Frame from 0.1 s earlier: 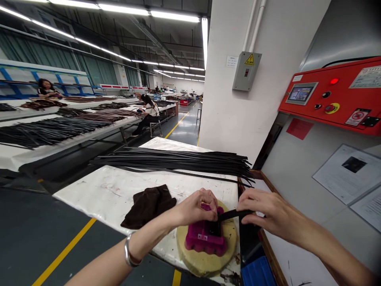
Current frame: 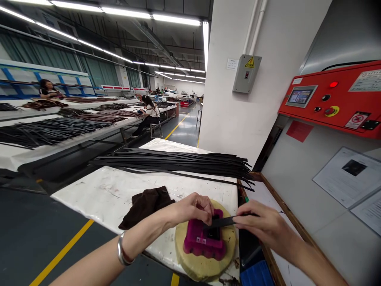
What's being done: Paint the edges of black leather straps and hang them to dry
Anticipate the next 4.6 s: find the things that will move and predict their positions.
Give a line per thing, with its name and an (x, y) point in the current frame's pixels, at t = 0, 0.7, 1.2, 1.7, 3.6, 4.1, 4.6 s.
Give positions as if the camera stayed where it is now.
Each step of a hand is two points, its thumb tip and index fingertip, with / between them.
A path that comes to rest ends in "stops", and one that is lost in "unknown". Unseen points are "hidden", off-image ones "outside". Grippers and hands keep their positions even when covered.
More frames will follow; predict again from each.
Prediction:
black leather strap: (226, 222) (218, 227) (218, 229) (224, 231) hidden hidden hidden
left hand: (213, 224)/(212, 224) (151, 203)/(155, 199) (147, 207)/(153, 203) (150, 207)/(157, 204) unknown
right hand: (242, 223)/(234, 225) (228, 229)/(222, 232) (224, 230)/(219, 232) (234, 233)/(229, 235) unknown

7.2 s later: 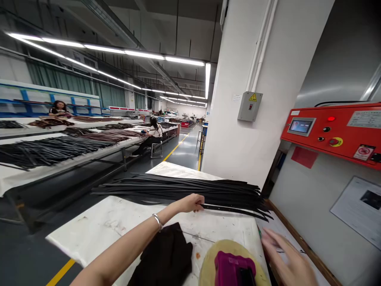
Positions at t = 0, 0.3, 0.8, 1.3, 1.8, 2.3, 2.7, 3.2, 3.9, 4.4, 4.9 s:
black leather strap: (199, 206) (218, 201) (278, 240) (292, 271) outside outside outside outside (290, 279) (286, 278) outside
left hand: (209, 210)/(205, 210) (211, 205)/(205, 208) (260, 243)/(259, 242) (257, 268)/(254, 265) (243, 272)/(240, 280) (239, 277)/outside (241, 280)/outside (250, 285)/outside (268, 285)/outside (249, 278)/(257, 275) outside/(222, 283)
right hand: (251, 233)/(250, 215) (260, 214)/(247, 203) (276, 243)/(272, 244) (272, 273)/(261, 264) (273, 279)/outside outside outside outside (300, 265)/(298, 276) (279, 281)/(270, 284) outside

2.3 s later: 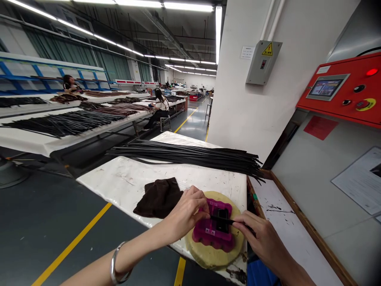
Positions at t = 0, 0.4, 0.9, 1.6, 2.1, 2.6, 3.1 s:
black leather strap: (230, 222) (232, 223) (238, 225) (244, 214) (238, 212) (228, 221) (231, 224)
left hand: (210, 213)/(205, 219) (212, 215)/(208, 218) (219, 219)/(217, 223) (234, 220)/(230, 220) (214, 212)/(221, 210) (183, 221)/(190, 212) (184, 221)/(192, 212)
right hand: (236, 222)/(233, 228) (240, 222)/(236, 228) (249, 226)/(244, 231) (263, 208)/(258, 215) (242, 217)/(235, 219) (237, 223)/(231, 223) (239, 227)/(232, 226)

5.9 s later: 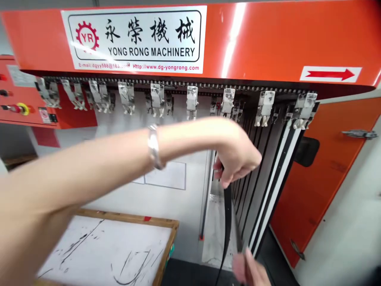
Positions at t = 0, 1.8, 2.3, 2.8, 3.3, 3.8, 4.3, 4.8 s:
left hand: (225, 184)/(227, 186) (169, 191)/(174, 160) unknown

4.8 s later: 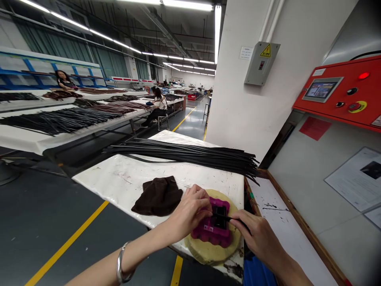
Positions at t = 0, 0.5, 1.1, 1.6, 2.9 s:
black leather strap: (228, 219) (232, 220) (232, 211) (238, 206) (229, 220)
left hand: (210, 211)/(208, 217) (215, 214)/(214, 220) (224, 217)/(223, 219) (223, 210)/(222, 210) (183, 191)/(183, 191)
right hand: (233, 219)/(230, 224) (240, 222)/(236, 226) (251, 206)/(245, 216) (254, 209)/(247, 209) (237, 222)/(230, 222)

